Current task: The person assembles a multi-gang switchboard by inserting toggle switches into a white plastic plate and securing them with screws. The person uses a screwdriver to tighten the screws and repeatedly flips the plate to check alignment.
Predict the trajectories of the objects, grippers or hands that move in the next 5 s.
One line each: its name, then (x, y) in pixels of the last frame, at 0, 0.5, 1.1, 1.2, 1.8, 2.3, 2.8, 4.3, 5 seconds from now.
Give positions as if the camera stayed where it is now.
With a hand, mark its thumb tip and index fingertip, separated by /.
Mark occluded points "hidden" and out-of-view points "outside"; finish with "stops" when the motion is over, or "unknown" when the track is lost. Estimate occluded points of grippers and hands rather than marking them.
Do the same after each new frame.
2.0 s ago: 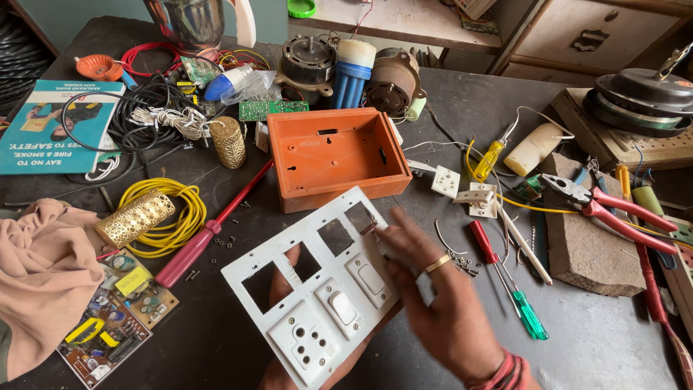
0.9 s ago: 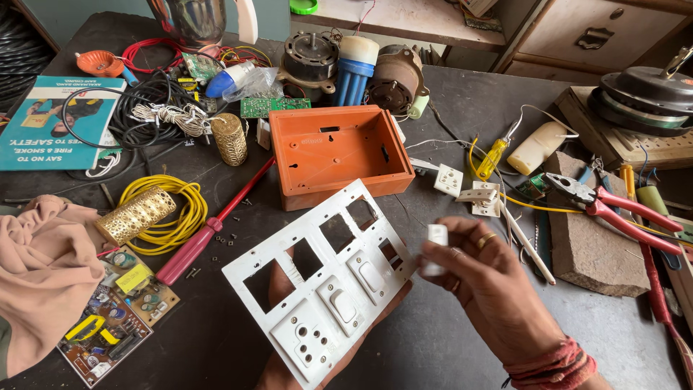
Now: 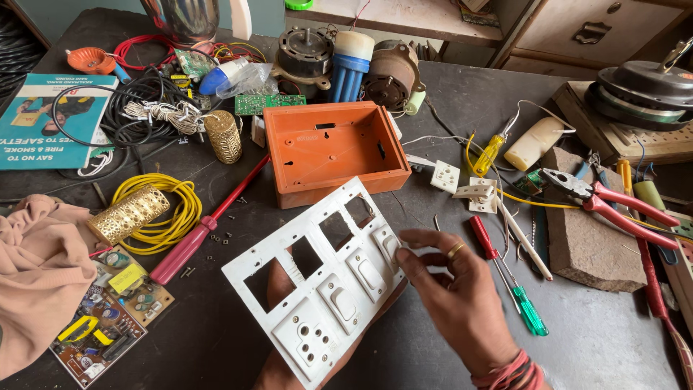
white switchboard plate: (317, 278) (318, 279) (317, 282) (317, 282) (337, 265) (408, 243) (393, 228) (377, 225) (382, 211)
white toggle switch: (389, 248) (385, 243) (385, 248) (385, 249) (375, 243) (345, 277) (365, 262) (351, 262) (354, 253)
left hand: (339, 234)/(373, 232) (338, 235)/(373, 233) (337, 235)/(376, 235) (338, 235)/(377, 234) (331, 233)/(366, 230) (360, 226)/(338, 259) (352, 237)/(344, 245) (337, 238)/(336, 240) (330, 236)/(340, 236)
right hand: (402, 257)/(401, 237) (393, 269)/(390, 235) (394, 277)/(388, 245) (394, 277)/(386, 244) (394, 312)/(385, 241) (391, 313)/(378, 273) (397, 257)/(376, 259) (462, 257)/(464, 252) (488, 221)/(483, 226)

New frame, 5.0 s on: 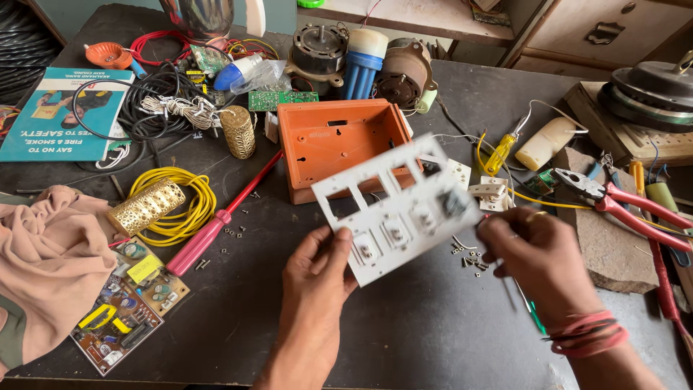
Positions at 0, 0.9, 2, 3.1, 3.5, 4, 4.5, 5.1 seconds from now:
white switchboard plate: (394, 208) (311, 239) (333, 233) (320, 226) (348, 215) (360, 221) (351, 219) (331, 226)
white toggle switch: (365, 249) (381, 279) (384, 279) (370, 278) (394, 268) (416, 257) (405, 259) (389, 250)
small metal screw: hidden (384, 253) (388, 258) (376, 260) (402, 249) hidden hidden (433, 260)
left hand: (342, 232)/(351, 232) (369, 264)/(381, 267) (368, 270)/(379, 263) (366, 266)/(384, 266) (358, 254)/(388, 263) (399, 267)/(384, 240) (396, 275)/(381, 246) (383, 265)/(361, 247)
right hand: (499, 219)/(493, 224) (402, 253)/(388, 256) (403, 259)/(389, 259) (427, 258)/(427, 246) (432, 239)/(416, 241) (437, 232)/(421, 218) (422, 243)/(410, 231) (460, 239)/(458, 231)

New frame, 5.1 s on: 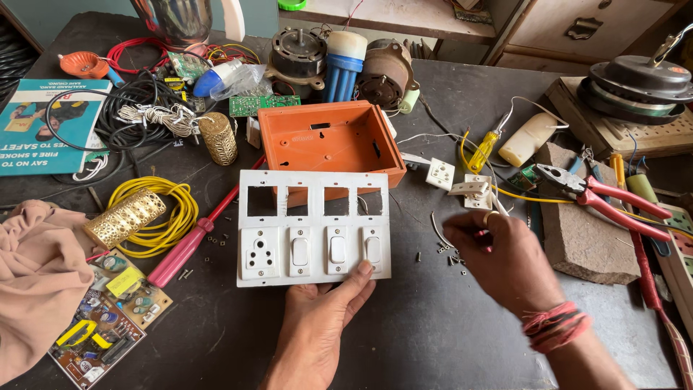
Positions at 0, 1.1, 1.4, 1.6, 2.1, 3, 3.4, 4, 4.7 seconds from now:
white switchboard plate: (314, 226) (311, 225) (312, 224) (311, 225) (315, 224) (305, 226) (311, 223) (327, 218) (322, 215)
left hand: (366, 264)/(345, 247) (365, 255)/(354, 249) (368, 256)/(358, 250) (367, 258)/(355, 250) (367, 260)/(356, 249) (362, 255)/(354, 248) (366, 253)/(356, 243) (372, 256)/(372, 252) (367, 249)/(367, 251)
right hand: (444, 235)/(442, 227) (388, 270)/(382, 256) (384, 272)/(378, 258) (381, 270)/(388, 251) (383, 268)/(395, 247) (386, 266)/(379, 240) (387, 259)/(387, 253) (385, 250)/(379, 253) (380, 260)/(372, 254)

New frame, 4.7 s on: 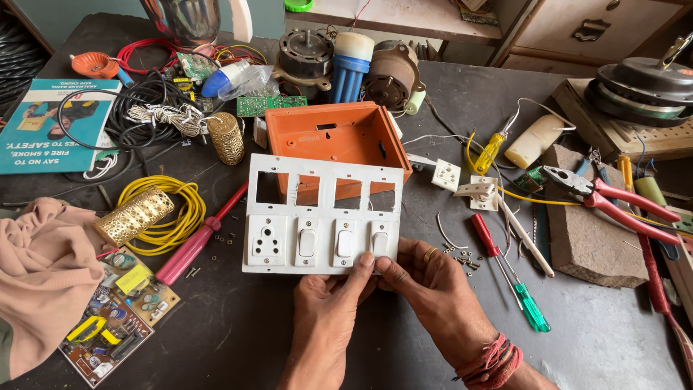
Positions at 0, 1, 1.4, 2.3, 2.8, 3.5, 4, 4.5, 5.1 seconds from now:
white switchboard plate: (324, 216) (311, 217) (314, 219) (336, 215) (342, 214) (343, 219) (327, 223) (342, 217) (358, 249)
white toggle switch: (380, 244) (369, 241) (372, 242) (391, 252) (395, 257) (396, 258) (378, 271) (387, 252) (415, 267)
left hand: (369, 249)/(369, 252) (361, 249)/(358, 248) (365, 249)/(362, 251) (383, 254)/(377, 261) (388, 261)/(370, 258) (388, 262)/(375, 254) (377, 255)/(365, 243) (373, 245)/(375, 250) (410, 313)/(408, 268)
right hand: (382, 261)/(374, 254) (433, 247)/(425, 227) (457, 267)/(456, 255) (408, 246)/(400, 233) (407, 247)/(406, 240) (409, 238)/(395, 233) (392, 251)/(381, 246) (414, 233)/(394, 232) (440, 228)/(412, 231)

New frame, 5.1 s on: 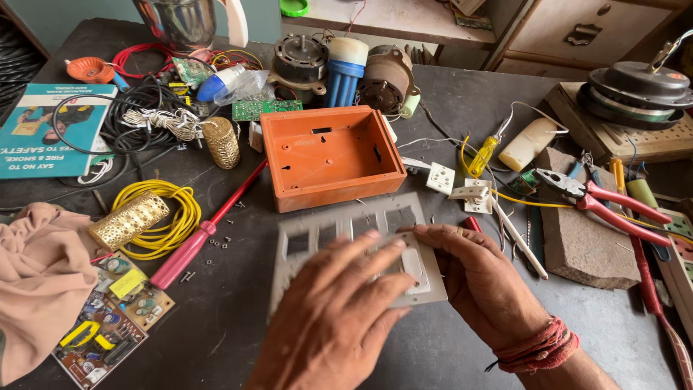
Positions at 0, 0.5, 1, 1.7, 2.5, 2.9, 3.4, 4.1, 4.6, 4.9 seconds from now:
white switchboard plate: (355, 251) (368, 258) (382, 255) (368, 277) (375, 283) (378, 286) (387, 294) stops
white toggle switch: (413, 269) (420, 266) (383, 209) (339, 216) (350, 221) (355, 226) (368, 231) stops
left hand: (407, 315)/(405, 271) (424, 312)/(424, 268) (361, 228)/(364, 206) (315, 226)/(330, 227) (324, 228)/(341, 232) (329, 228)/(346, 235) (343, 235)/(358, 238) (343, 234)/(355, 238) (341, 233)/(354, 234) (340, 233)/(355, 240)
right hand: (437, 230)/(409, 234) (442, 223)/(416, 234) (400, 242)/(384, 214) (471, 244)/(476, 237) (464, 253)/(473, 250) (453, 237)/(456, 232) (395, 234)/(394, 243) (400, 251)/(395, 244) (397, 255)/(392, 238) (399, 256)/(394, 247)

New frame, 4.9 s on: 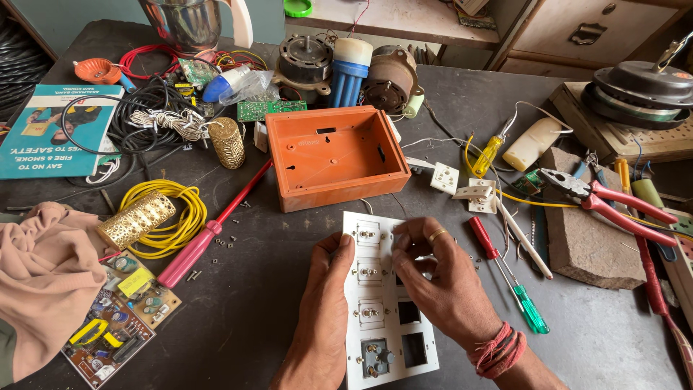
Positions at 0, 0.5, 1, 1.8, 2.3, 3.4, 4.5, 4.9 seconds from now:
white switchboard plate: (389, 296) (390, 297) (388, 293) (389, 293) (400, 302) (406, 309) stops
white toggle switch: (368, 234) (369, 235) (365, 231) (368, 233) (381, 241) (388, 248) stops
left hand: (343, 236)/(358, 243) (343, 238)/(358, 242) (336, 236)/(354, 242) (342, 237)/(359, 241) (362, 243)/(371, 240) (367, 246)/(380, 248) stops
right hand: (402, 259)/(397, 250) (400, 260)/(396, 251) (458, 239)/(460, 234) (465, 271)/(474, 269) (389, 250)/(385, 240) (399, 251)/(384, 235) (413, 249)/(389, 238) (412, 251)/(389, 234)

